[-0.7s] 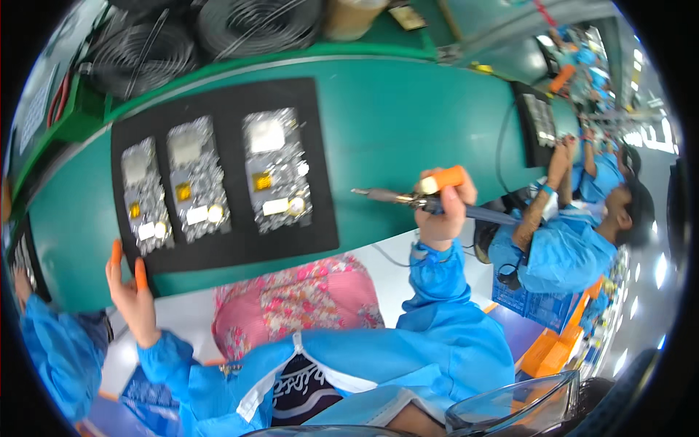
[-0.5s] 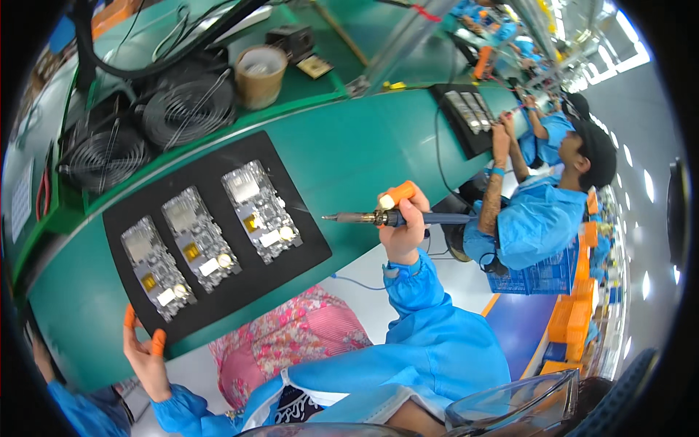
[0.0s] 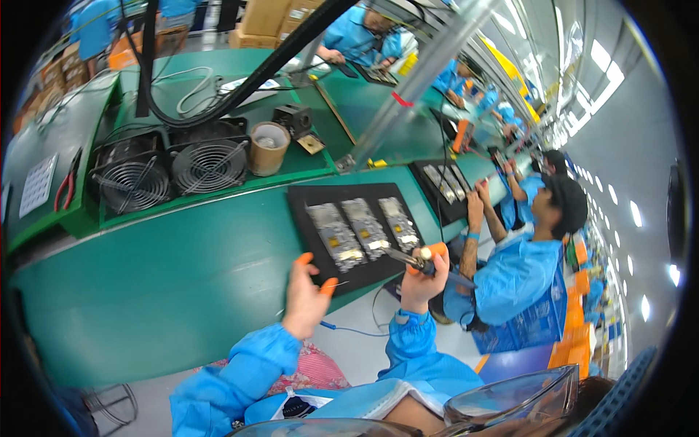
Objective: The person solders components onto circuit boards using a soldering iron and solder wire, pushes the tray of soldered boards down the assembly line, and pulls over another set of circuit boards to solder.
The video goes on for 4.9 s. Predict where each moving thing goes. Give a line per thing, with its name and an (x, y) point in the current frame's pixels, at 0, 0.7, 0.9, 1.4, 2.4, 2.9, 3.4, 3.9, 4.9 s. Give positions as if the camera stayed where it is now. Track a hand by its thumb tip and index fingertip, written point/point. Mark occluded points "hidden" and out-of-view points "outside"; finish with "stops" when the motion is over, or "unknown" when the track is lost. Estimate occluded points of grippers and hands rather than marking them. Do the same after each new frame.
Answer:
soldering iron with blue handle: (428, 268) (352, 241) (337, 243) (267, 264) (353, 254) (225, 315) (219, 326) (214, 334) (215, 334)
black tray with three circuit boards: hidden (63, 345) (63, 345) (69, 341) (184, 298) stops
thin solder wire: (342, 283) hidden hidden hidden (265, 330) (168, 364) (169, 356) stops
left hand: (331, 284)/(310, 257) (162, 324)/(141, 304) (117, 379)/(92, 374) (136, 393)/(137, 386) (287, 332)/(313, 338) (158, 376)/(151, 369) (171, 376)/(161, 373) (171, 372)/(161, 368) (165, 375)/(158, 370)
right hand: (440, 256)/(433, 252) (371, 238)/(364, 224) (357, 235)/(348, 222) (317, 274)/(314, 267) (363, 242)/(355, 226) (214, 305)/(213, 300) (207, 318)/(204, 310) (203, 330)/(200, 321) (203, 333)/(207, 313)

